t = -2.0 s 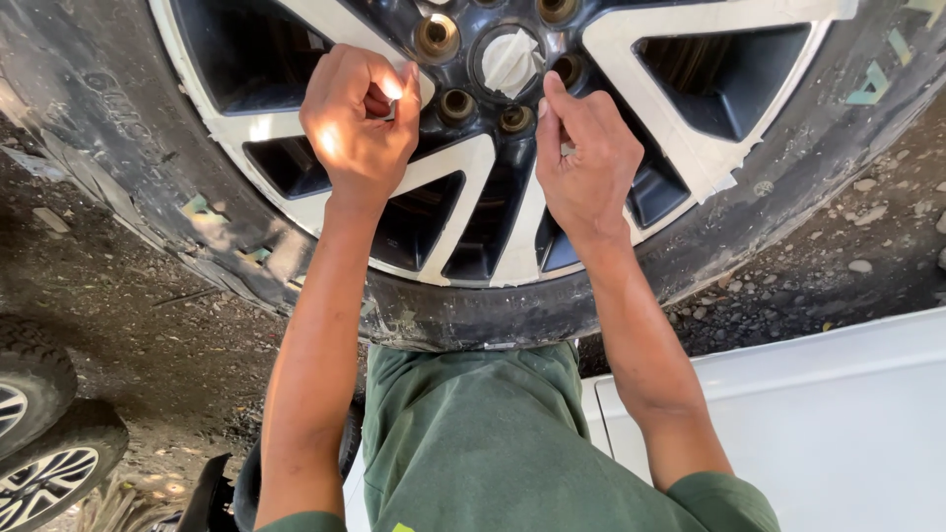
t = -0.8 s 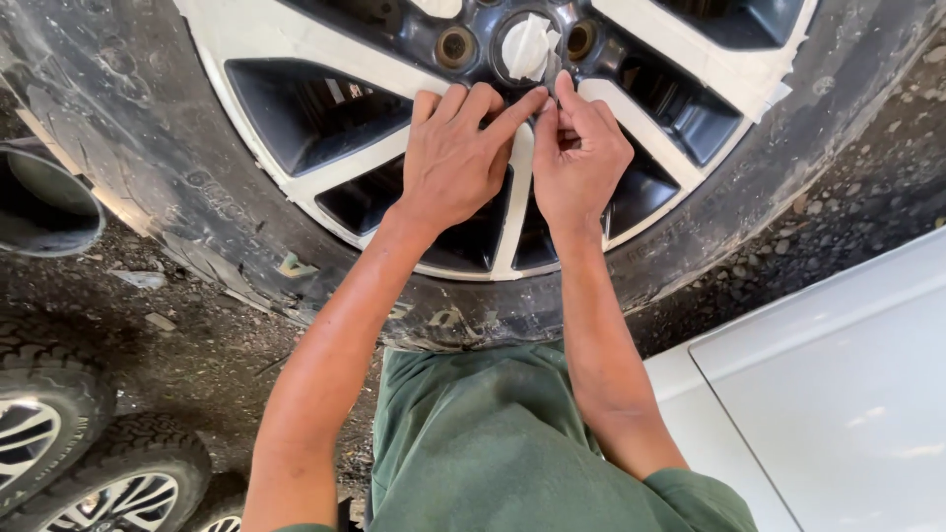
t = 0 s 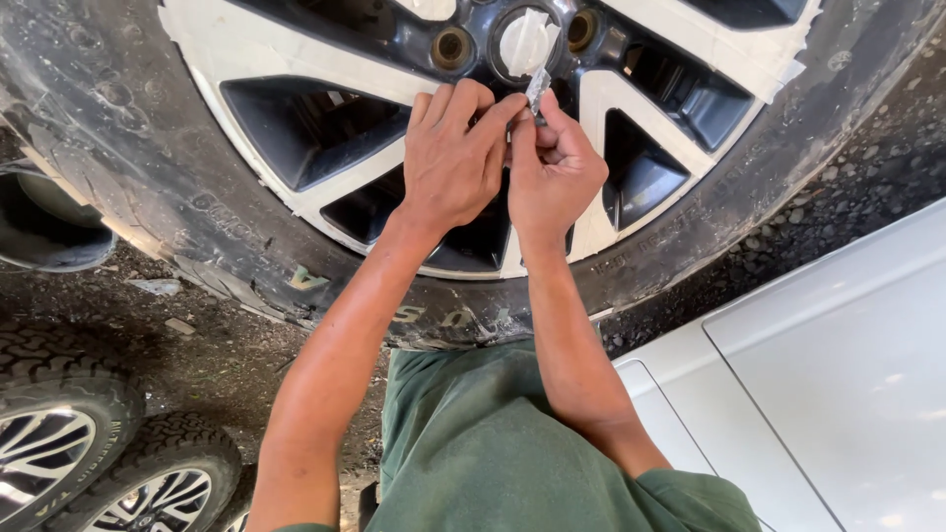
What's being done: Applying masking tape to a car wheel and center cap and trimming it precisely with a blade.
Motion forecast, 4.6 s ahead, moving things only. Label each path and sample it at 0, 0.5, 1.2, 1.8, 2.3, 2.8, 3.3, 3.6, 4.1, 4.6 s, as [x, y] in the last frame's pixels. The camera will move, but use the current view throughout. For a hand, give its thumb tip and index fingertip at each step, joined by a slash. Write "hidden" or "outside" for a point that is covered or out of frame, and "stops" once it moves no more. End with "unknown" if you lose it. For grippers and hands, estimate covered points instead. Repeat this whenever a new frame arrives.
small flat metal blade: [538, 95] [534, 98] [634, 74] [609, 87] [615, 85] [614, 78] [542, 32] hidden hidden hidden
small masking tape scraps: hidden hidden hidden hidden [516, 88] [436, 154] [366, 213] hidden hidden hidden
left hand: [502, 130]/[520, 93] [507, 128]/[520, 103] [537, 65]/[544, 46] [527, 61]/[524, 46] [501, 101]/[500, 94] [441, 181]/[434, 192] [344, 216]/[358, 217] [356, 227]/[391, 233] [420, 267]/[414, 267] [459, 199]/[454, 199]
right hand: [527, 113]/[539, 92] [524, 122]/[535, 103] [632, 98]/[647, 70] [617, 110]/[619, 79] [622, 110]/[622, 78] [616, 93]/[615, 89] [570, 40]/[564, 3] outside [552, 7]/[477, 18] outside

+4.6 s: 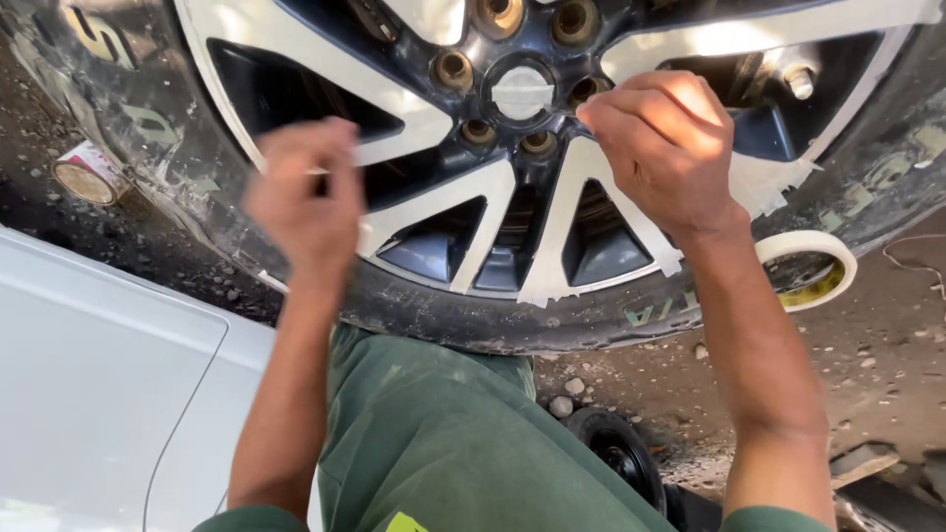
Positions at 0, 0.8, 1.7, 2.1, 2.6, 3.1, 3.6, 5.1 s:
small flat metal blade: hidden [572, 96] [551, 97] [559, 91] [569, 86] hidden hidden hidden
left hand: [345, 141]/[347, 142] [535, 165]/[542, 94] [532, 174]/[538, 102] [531, 176]/[535, 102] [533, 174]/[537, 100] [537, 177]/[540, 105] [535, 177]/[540, 103] [537, 177]/[548, 100]
right hand: [597, 109]/[594, 115] [607, 97]/[592, 87] [589, 99]/[563, 95] [575, 107]/[568, 96] [598, 107]/[560, 90] [572, 109]/[542, 87] [594, 107]/[561, 86] [605, 99]/[566, 85]

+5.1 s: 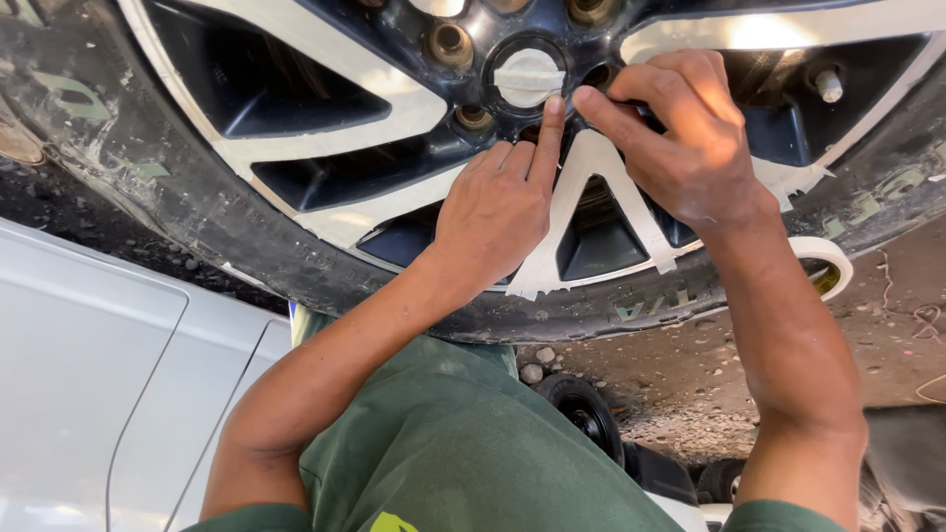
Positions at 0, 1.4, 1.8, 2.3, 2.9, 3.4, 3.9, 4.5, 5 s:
small flat metal blade: hidden [572, 158] [580, 211] [629, 165] hidden hidden hidden hidden hidden
small masking tape scraps: hidden hidden hidden [560, 188] [466, 102] [479, 117] [562, 160] [566, 142] [565, 134]
left hand: [533, 180]/[550, 99] [524, 200]/[566, 154] [563, 216]/[601, 170] [562, 195]/[557, 184] [484, 87]/[503, 73] [501, 95]/[524, 89] [548, 132]/[603, 118] [590, 138]/[601, 117] [589, 136]/[599, 113]
right hand: [615, 108]/[576, 95] [561, 178]/[581, 165] [577, 222]/[603, 209] [629, 178]/[658, 163] [621, 148]/[616, 130] [649, 145]/[643, 143] [651, 145]/[636, 141] [648, 142]/[642, 139] [656, 143]/[637, 136]

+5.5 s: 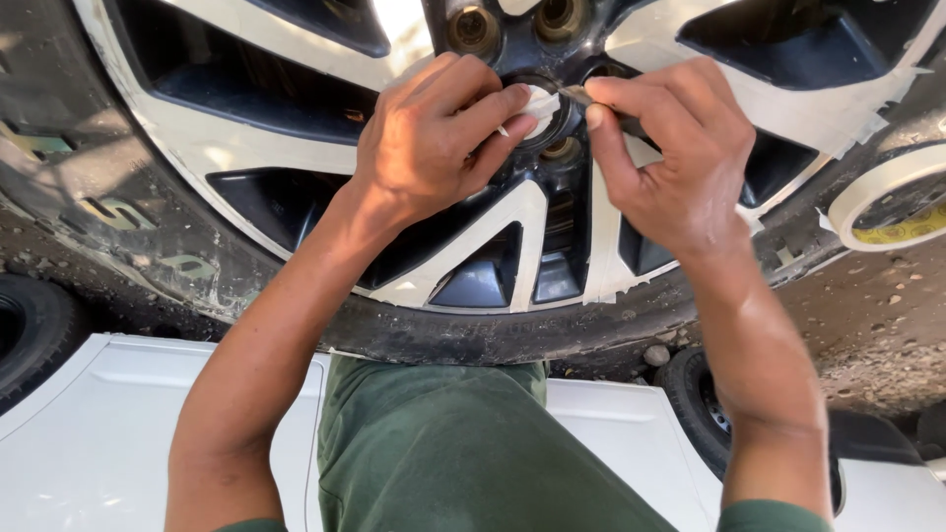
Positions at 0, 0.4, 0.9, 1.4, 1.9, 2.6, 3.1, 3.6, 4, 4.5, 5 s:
small flat metal blade: [578, 96] [576, 97] [573, 98] [576, 78] [549, 61] [572, 40] [587, 133] [659, 113] [606, 105] [577, 113] [570, 120]
left hand: [528, 122]/[524, 96] [514, 120]/[526, 92] [510, 126]/[510, 93] [502, 125]/[506, 99] [496, 125]/[495, 101] [492, 125]/[486, 107] [550, 167]/[545, 121] [563, 102]/[540, 91] [564, 108]/[527, 94] [542, 117]/[511, 106] [537, 117]/[510, 104]
right hand: [592, 116]/[586, 107] [604, 88]/[608, 81] [591, 104]/[594, 78] [578, 81]/[573, 43] [545, 86]/[566, 61] [557, 55]/[584, 75] [614, 136]/[627, 128] [692, 134]/[693, 125] [622, 130]/[642, 102] [581, 138]/[598, 108] [569, 137]/[582, 118]

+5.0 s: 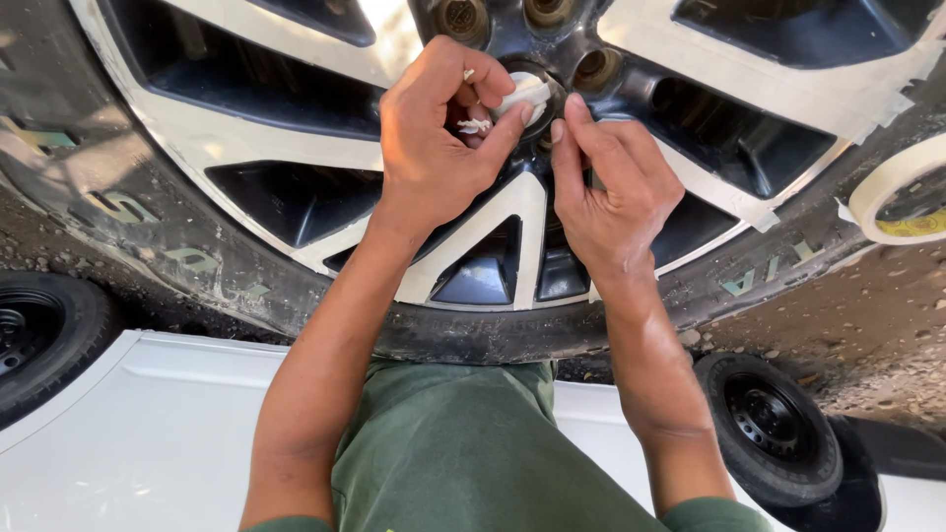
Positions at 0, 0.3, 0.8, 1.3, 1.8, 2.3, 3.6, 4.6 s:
small flat metal blade: [559, 100] [556, 97] [569, 87] [560, 86] [555, 103] [626, 175] [526, 206] [552, 199]
small masking tape scraps: [475, 126] [472, 120] [468, 123] [468, 128] [467, 131] [534, 154] [401, 237] hidden
left hand: [525, 98]/[495, 85] [525, 98]/[493, 83] [530, 102]/[490, 89] [532, 101]/[489, 94] [527, 105]/[489, 96] [551, 145]/[542, 100] [407, 232]/[403, 211] [406, 206]/[456, 184]
right hand: [560, 119]/[571, 97] [563, 121]/[573, 99] [591, 116]/[597, 90] [597, 110]/[578, 92] [579, 133]/[566, 110] [620, 192]/[636, 171] [534, 229]/[531, 193] [543, 215]/[550, 201]

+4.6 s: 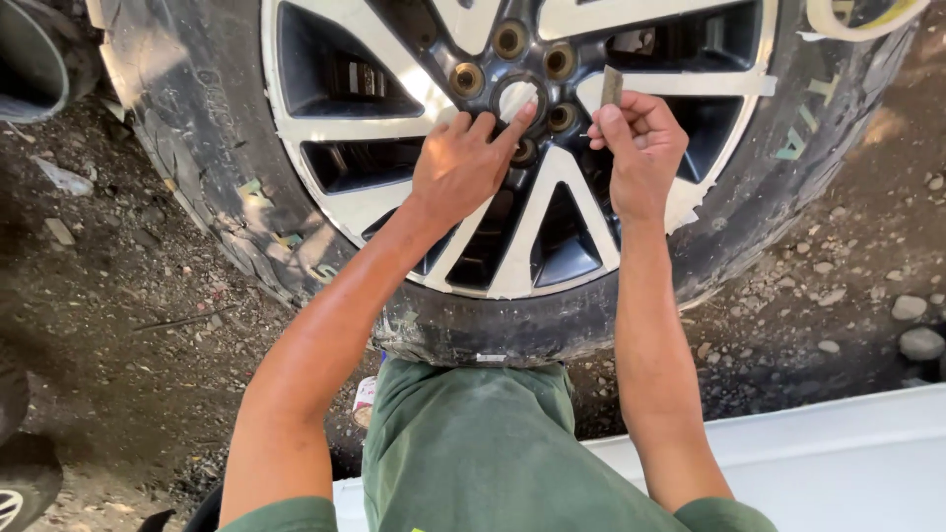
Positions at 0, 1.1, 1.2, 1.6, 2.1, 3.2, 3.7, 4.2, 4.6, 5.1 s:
small flat metal blade: [610, 89] [562, 105] [560, 98] [554, 92] [551, 89] [560, 99] [559, 83] [596, 95] [590, 113] [539, 71]
small masking tape scraps: hidden hidden hidden hidden hidden hidden hidden [515, 66] [515, 57] [453, 5]
left hand: [512, 142]/[533, 98] [527, 118]/[545, 62] [526, 116]/[546, 61] [517, 119]/[539, 67] [511, 120]/[540, 66] [507, 108]/[552, 65] [508, 111]/[548, 66] [525, 84]/[519, 63] [511, 81]/[499, 44] [489, 50]/[470, 43]
right hand: [609, 103]/[612, 94] [554, 117]/[568, 109] [554, 111]/[568, 104] [547, 107]/[562, 97] [542, 104]/[557, 88] [553, 117]/[570, 104] [562, 94]/[569, 75] [586, 115]/[602, 102] [585, 129]/[600, 117] [538, 87]/[554, 66]

